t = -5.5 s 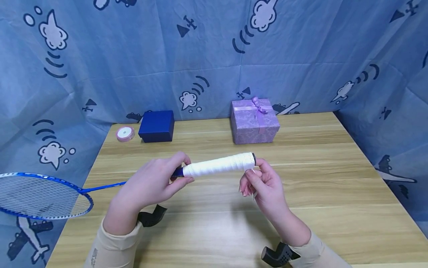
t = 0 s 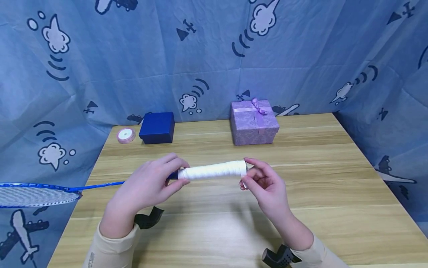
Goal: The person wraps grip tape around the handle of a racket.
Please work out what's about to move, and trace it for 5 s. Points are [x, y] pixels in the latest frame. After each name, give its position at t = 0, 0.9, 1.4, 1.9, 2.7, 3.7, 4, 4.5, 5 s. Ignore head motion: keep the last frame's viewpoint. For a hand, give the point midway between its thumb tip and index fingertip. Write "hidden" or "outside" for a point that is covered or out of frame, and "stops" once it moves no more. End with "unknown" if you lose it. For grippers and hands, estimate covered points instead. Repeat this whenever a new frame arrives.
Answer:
blue badminton racket: [108, 185] [108, 187] [107, 189] [108, 189] [114, 187] [155, 186] [175, 188] [186, 188] [193, 186]
white grip tape: [213, 171] [212, 172] [213, 173] [213, 175] [216, 176] [254, 176] [268, 179] [280, 182] [283, 181]
left hand: [197, 177] [196, 178] [196, 180] [198, 181] [201, 182] [192, 186] [188, 188] [183, 188] [183, 186]
right hand: [251, 169] [250, 171] [251, 172] [252, 173] [252, 180] [289, 174] [302, 177] [312, 181] [312, 180]

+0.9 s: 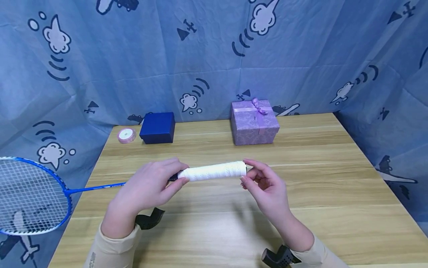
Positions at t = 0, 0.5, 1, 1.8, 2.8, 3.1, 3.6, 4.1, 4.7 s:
blue badminton racket: [108, 187] [108, 189] [109, 188] [115, 187] [155, 186] [175, 188] [186, 188] [193, 186] [199, 189]
white grip tape: [213, 172] [213, 173] [214, 174] [217, 176] [254, 176] [269, 178] [280, 182] stops
left hand: [197, 178] [197, 179] [199, 181] [202, 182] [192, 186] [188, 188] [183, 188] [184, 186] [189, 189]
right hand: [251, 171] [252, 172] [252, 173] [252, 179] [289, 174] [302, 177] [312, 181] stops

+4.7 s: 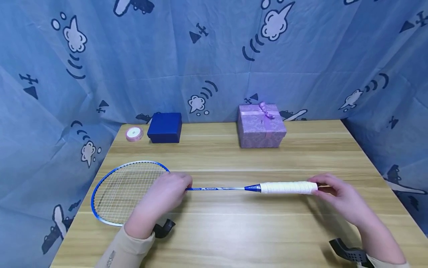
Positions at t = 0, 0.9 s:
right hand: [317, 187] [309, 192]

